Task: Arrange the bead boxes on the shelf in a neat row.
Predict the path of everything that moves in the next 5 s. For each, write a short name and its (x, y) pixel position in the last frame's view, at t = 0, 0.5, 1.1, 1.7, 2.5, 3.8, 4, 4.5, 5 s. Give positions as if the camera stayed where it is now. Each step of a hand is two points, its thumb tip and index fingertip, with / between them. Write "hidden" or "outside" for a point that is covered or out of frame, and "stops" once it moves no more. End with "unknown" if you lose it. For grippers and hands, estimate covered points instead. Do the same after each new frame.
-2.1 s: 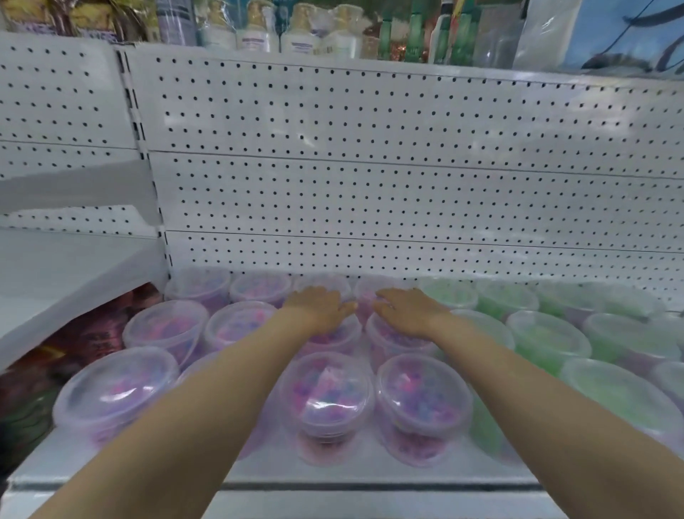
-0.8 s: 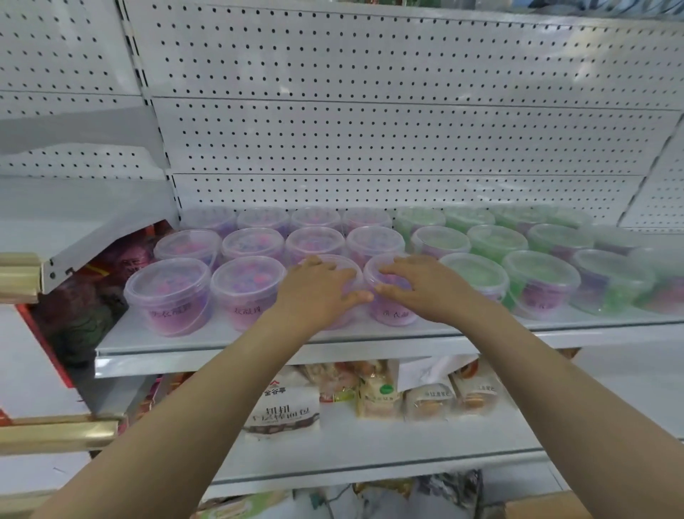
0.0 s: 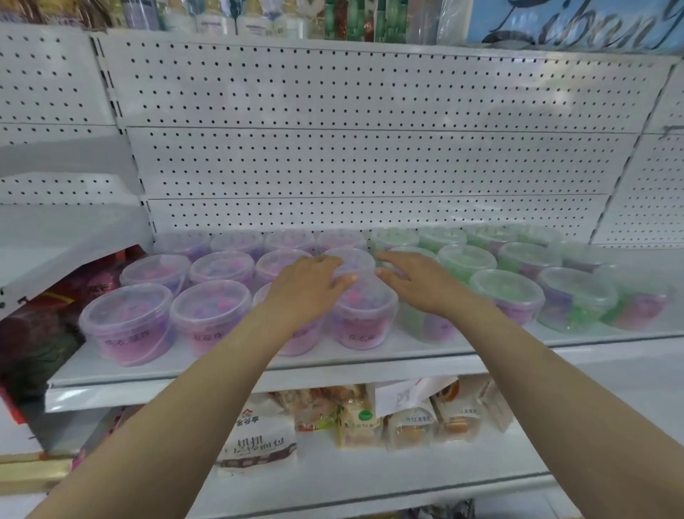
green bead tub: (430, 316) (430, 316) (430, 316) (430, 316) (435, 302) (407, 306) stops
left hand: (352, 274)/(340, 263) (428, 245)/(406, 246) (424, 244)/(408, 240) (444, 261)/(421, 259) (471, 309)/(456, 296) (495, 290)/(458, 276) (541, 251)/(502, 242) (540, 240)/(510, 237) (525, 242)/(493, 245)
right hand: (378, 270)/(375, 256) (442, 241)/(444, 232) (437, 241)/(433, 234) (449, 263)/(445, 258) (495, 300)/(492, 284) (526, 293)/(505, 270) (554, 256)/(536, 238) (555, 237)/(550, 228) (531, 240)/(524, 235)

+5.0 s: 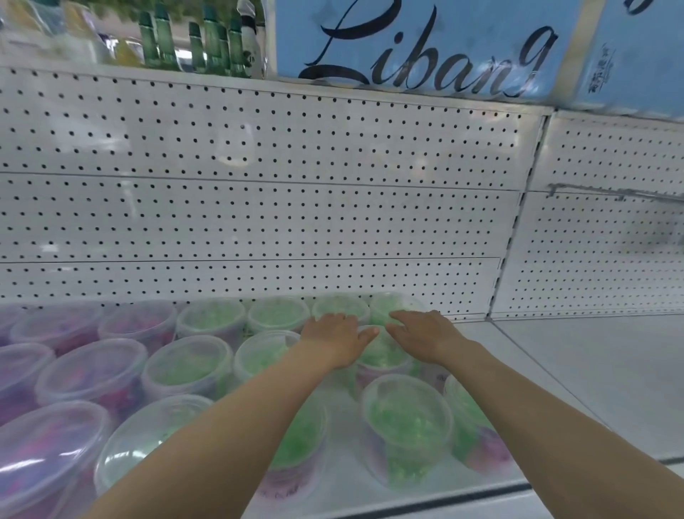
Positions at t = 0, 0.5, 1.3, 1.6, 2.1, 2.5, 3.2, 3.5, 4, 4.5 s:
green bead tub: (405, 428) (405, 428) (408, 435) (407, 435) (415, 439) (419, 464) (388, 453) (385, 448) (381, 441) (381, 437)
green bead tub: (480, 427) (480, 427) (492, 429) (493, 430) (500, 436) (511, 457) (493, 462) (490, 459) (488, 455) (512, 490)
left hand: (375, 328)/(350, 325) (423, 353)/(406, 352) (417, 390)/(397, 363) (413, 388)/(385, 363) (430, 439)/(415, 398) (442, 480)/(405, 422) (427, 470)/(383, 425) (436, 471)/(398, 431) (434, 460)/(400, 422) (313, 477)/(272, 420)
right hand: (390, 322)/(392, 311) (435, 339)/(430, 330) (452, 374)/(441, 355) (449, 377)/(442, 364) (477, 400)/(460, 373) (502, 454)/(486, 432) (495, 461)/(476, 428) (492, 460)/(472, 416) (484, 454)/(464, 413) (425, 455)/(414, 408)

